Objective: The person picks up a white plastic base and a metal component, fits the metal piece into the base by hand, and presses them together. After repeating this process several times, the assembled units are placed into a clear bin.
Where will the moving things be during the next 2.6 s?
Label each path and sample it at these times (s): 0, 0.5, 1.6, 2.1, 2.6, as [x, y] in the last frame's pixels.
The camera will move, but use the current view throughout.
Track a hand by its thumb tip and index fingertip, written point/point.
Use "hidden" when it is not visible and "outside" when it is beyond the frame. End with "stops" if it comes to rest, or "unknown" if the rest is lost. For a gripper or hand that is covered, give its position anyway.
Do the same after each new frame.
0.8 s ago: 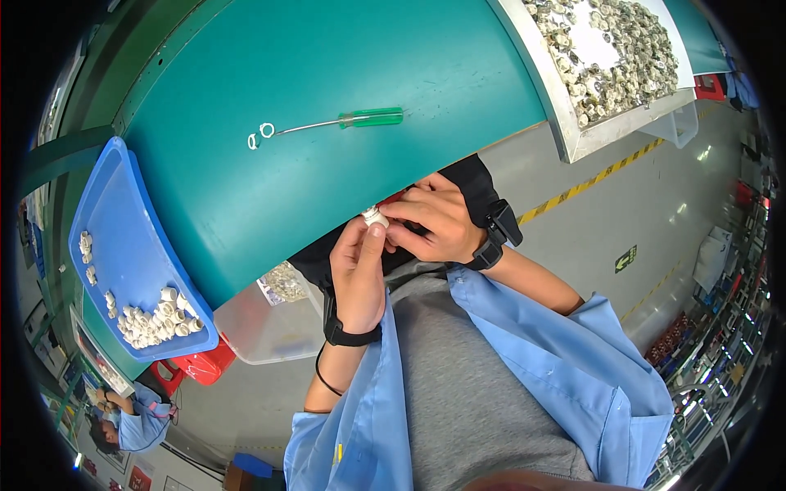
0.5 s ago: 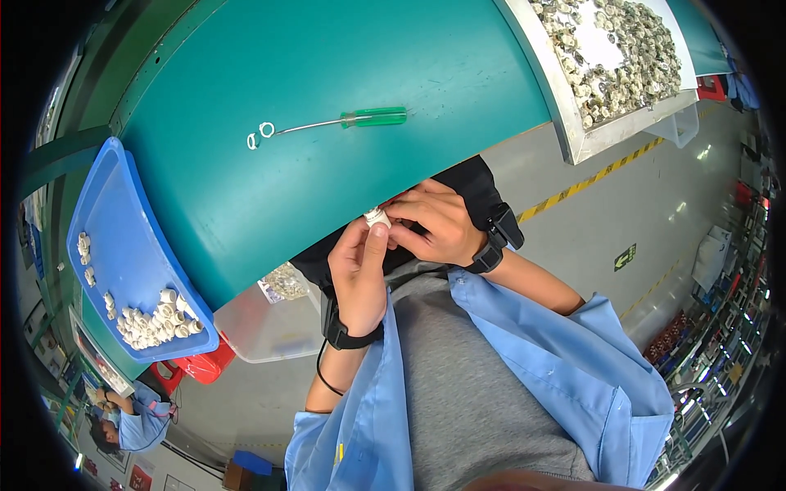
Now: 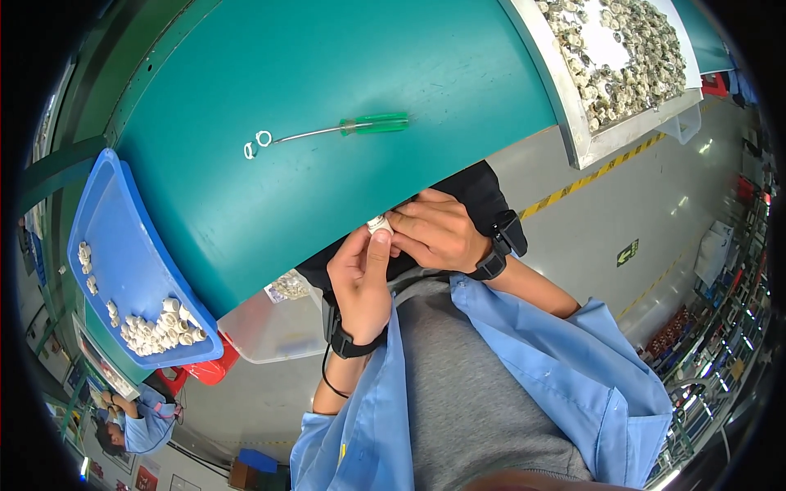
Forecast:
white plastic base with metal insert: [379, 226] [396, 272] hidden hidden hidden
small metal component: hidden hidden hidden [613, 57] [550, 84]
left hand: [382, 231]/[392, 226] [402, 277]/[402, 257] outside [94, 245]/[94, 254] [86, 234]/[86, 244]
right hand: [390, 232]/[390, 216] [453, 252]/[454, 232] [596, 64]/[596, 55] [616, 63]/[615, 46] [547, 93]/[552, 64]

